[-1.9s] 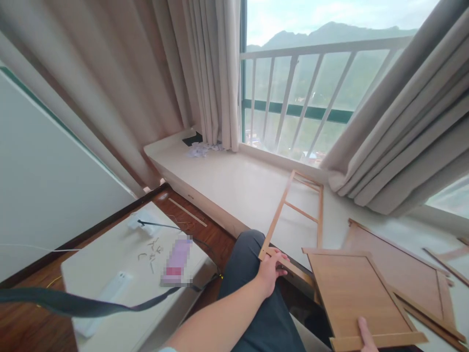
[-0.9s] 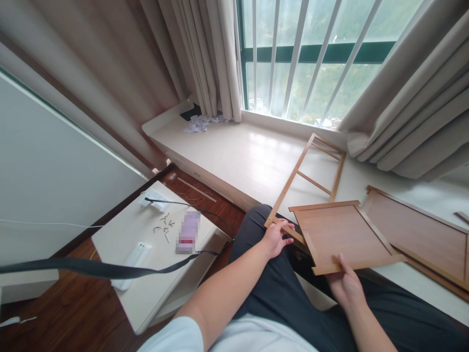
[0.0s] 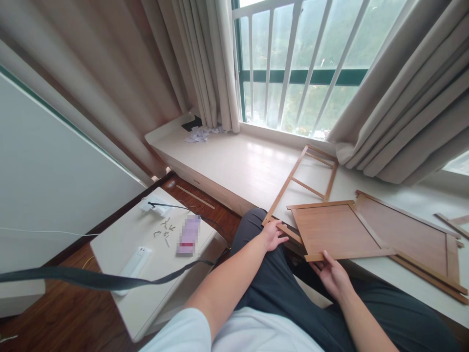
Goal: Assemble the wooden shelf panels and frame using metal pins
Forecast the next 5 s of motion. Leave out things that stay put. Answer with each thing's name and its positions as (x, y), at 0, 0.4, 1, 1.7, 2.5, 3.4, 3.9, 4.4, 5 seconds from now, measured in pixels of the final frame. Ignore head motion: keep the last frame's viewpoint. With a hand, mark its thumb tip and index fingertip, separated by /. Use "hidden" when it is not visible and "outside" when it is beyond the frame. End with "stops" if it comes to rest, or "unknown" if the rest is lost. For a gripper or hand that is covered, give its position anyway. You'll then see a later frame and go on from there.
ladder-shaped wooden side frame: (307, 190) (307, 189) (307, 188) (307, 188) (307, 187) (316, 188) (326, 191) (314, 221) (324, 182)
wooden shelf panel: (336, 231) (337, 231) (341, 229) (341, 229) (340, 228) (374, 229) (361, 192) (344, 142) (268, 188)
left hand: (281, 222)/(283, 223) (283, 223)/(285, 224) (285, 223)/(286, 225) (285, 222)/(287, 225) (284, 221)/(287, 224) (305, 233)/(309, 227) (318, 250)/(325, 243) (314, 244)/(317, 243) (309, 238)/(316, 244)
right hand: (320, 252)/(321, 249) (323, 252)/(323, 249) (323, 254)/(323, 252) (322, 255)/(322, 253) (323, 254)/(324, 253) (354, 260)/(358, 255) unknown

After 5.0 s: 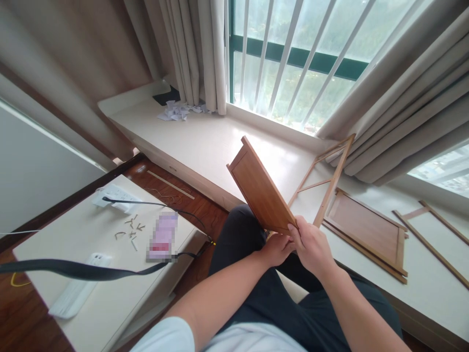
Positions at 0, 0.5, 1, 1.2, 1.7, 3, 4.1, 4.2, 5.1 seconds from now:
ladder-shaped wooden side frame: (318, 184) (320, 178) (321, 173) (322, 171) (325, 175) (305, 160) (309, 156) (310, 156) (278, 144)
wooden shelf panel: (260, 188) (265, 183) (259, 182) (259, 184) (265, 191) (253, 185) (269, 193) (268, 191) (243, 189)
right hand: (291, 226)/(293, 232) (292, 210)/(292, 214) (284, 204)/(286, 206) (283, 203)/(285, 206) (283, 201)/(281, 204) (306, 204)/(305, 192) (325, 180)/(318, 176) (325, 180)/(317, 175) (289, 160)/(285, 158)

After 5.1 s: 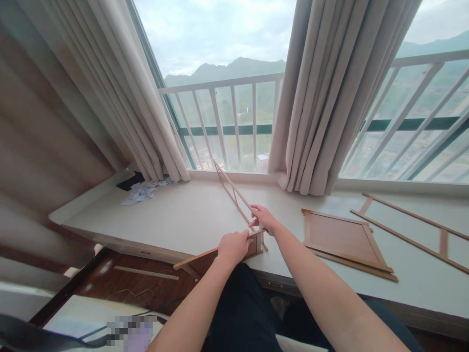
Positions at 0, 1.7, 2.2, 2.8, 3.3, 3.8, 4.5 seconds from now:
ladder-shaped wooden side frame: (237, 198) hidden hidden (303, 222) (296, 212) (307, 213) (306, 209)
wooden shelf panel: (218, 256) (250, 254) (238, 257) (239, 241) (229, 226) (247, 223) (247, 220)
left hand: (249, 238)/(245, 238) (273, 263)/(266, 262) (257, 275)/(249, 275) (258, 255)/(253, 257) (245, 238)/(243, 241) (263, 233)/(264, 235) (266, 233)/(265, 233)

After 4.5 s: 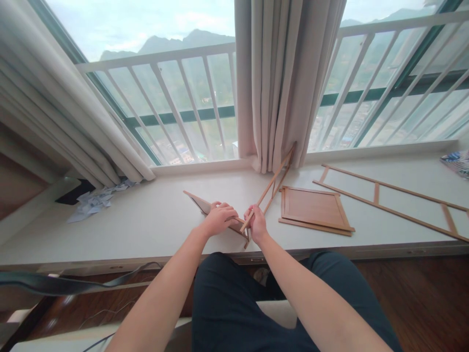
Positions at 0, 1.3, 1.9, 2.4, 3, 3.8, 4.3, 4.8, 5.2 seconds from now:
ladder-shaped wooden side frame: (271, 190) (273, 199) (268, 211) (269, 205) (269, 201) (269, 196) (272, 194) (275, 191) (279, 194)
wooden shelf panel: (216, 212) (226, 227) (227, 228) (225, 226) (223, 226) (218, 221) (211, 213) (218, 213) (219, 216)
small metal pin: hidden hidden hidden hidden hidden (190, 272) (248, 218) (253, 221) (266, 224)
left hand: (237, 220)/(236, 221) (217, 243)/(216, 231) outside outside outside (196, 264)/(203, 257) (253, 218)/(257, 220) (257, 221)/(263, 222) (263, 221)/(264, 222)
right hand: (255, 204)/(250, 210) (241, 234)/(246, 237) (240, 237)/(255, 242) (240, 237)/(254, 242) (240, 237)/(254, 242) (236, 231)/(241, 236) unknown

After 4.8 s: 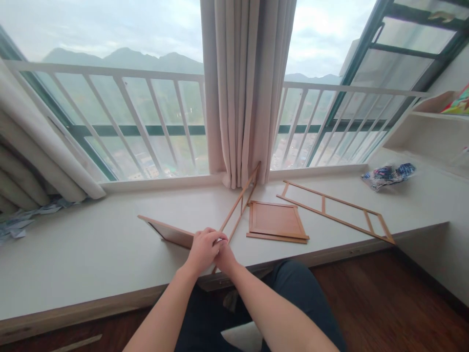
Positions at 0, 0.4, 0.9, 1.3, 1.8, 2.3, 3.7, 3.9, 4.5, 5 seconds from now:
small metal pin: (218, 242) (231, 244) (228, 241) (227, 240) (228, 234) (219, 239) (219, 242) (219, 246) (214, 252) (215, 253)
left hand: (222, 241)/(228, 242) (228, 241)/(229, 242) (227, 239)/(228, 241) (226, 240)/(227, 242) (226, 237)/(227, 235) (204, 246)/(218, 237) (214, 255)/(211, 251) (213, 254)/(211, 251) (206, 251)/(213, 247) (205, 248)/(211, 247)

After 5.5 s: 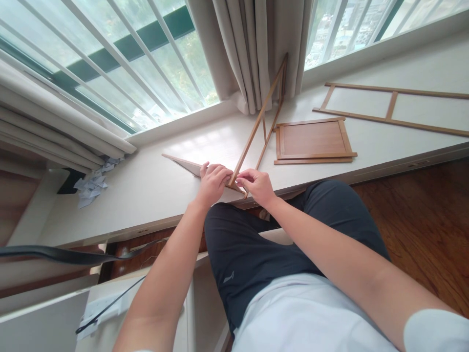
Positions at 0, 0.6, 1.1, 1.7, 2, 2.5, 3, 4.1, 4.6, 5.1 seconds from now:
wooden shelf panel: (199, 171) (199, 172) (199, 172) (198, 172) (199, 172) (200, 172) (208, 180) stops
left hand: (227, 176)/(232, 176) (237, 183)/(237, 168) (236, 182)/(238, 166) (236, 183)/(238, 166) (237, 184)/(236, 165) (230, 187)/(225, 168) (186, 259)/(187, 255) (147, 331)/(145, 333) unknown
right hand: (237, 180)/(238, 179) (237, 179)/(237, 179) (237, 180)/(236, 177) (238, 182)/(238, 177) (238, 182)/(238, 177) (238, 182)/(240, 177) (262, 194)/(264, 189) (263, 218)/(266, 215) stops

